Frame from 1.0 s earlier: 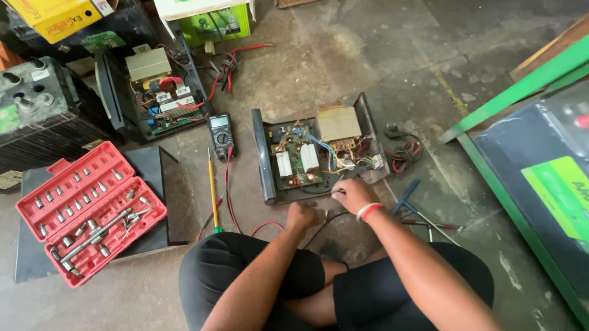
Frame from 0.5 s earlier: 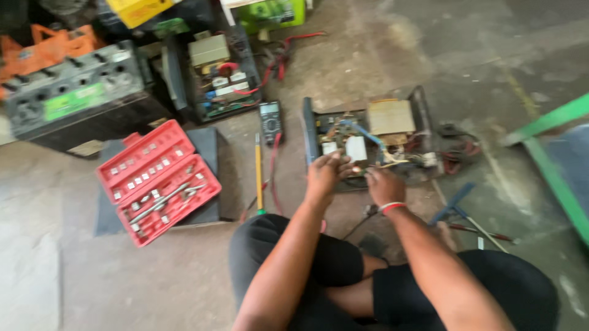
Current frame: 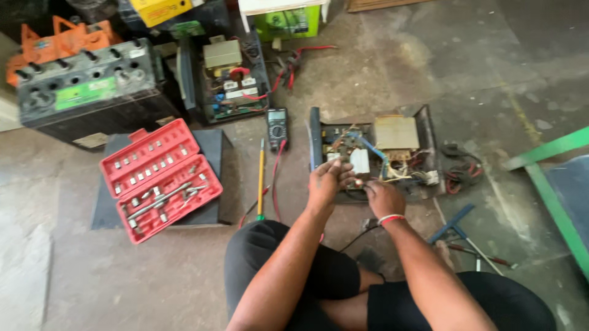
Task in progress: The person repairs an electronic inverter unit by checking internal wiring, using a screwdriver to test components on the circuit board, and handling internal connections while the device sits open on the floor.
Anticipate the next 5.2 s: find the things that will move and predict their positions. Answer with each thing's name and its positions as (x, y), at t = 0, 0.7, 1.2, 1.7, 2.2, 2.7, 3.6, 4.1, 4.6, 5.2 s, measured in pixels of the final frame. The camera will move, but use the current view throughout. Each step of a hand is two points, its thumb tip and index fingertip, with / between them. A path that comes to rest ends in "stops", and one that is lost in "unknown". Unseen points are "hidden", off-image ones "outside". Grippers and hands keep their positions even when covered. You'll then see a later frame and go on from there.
black inverter wire with connector end: (362, 185) (362, 186) (365, 186) (365, 185) (363, 186) (362, 193) (362, 177) (330, 196) stops
left hand: (337, 164)/(344, 161) (339, 164)/(346, 161) (339, 165)/(345, 162) (347, 163)/(353, 166) (339, 162)/(351, 165) (333, 162)/(351, 166) (340, 160)/(353, 164) (302, 142)/(311, 137) (307, 145)/(316, 139) (309, 148)/(316, 142)
right hand: (366, 191)/(368, 188) (365, 188)/(368, 187) (364, 191)/(370, 185) (362, 191)/(367, 184) (359, 191)/(366, 186) (358, 192)/(365, 191) (357, 171)/(363, 170) (329, 196)/(333, 195) (328, 201)/(328, 196) (327, 194)/(327, 189)

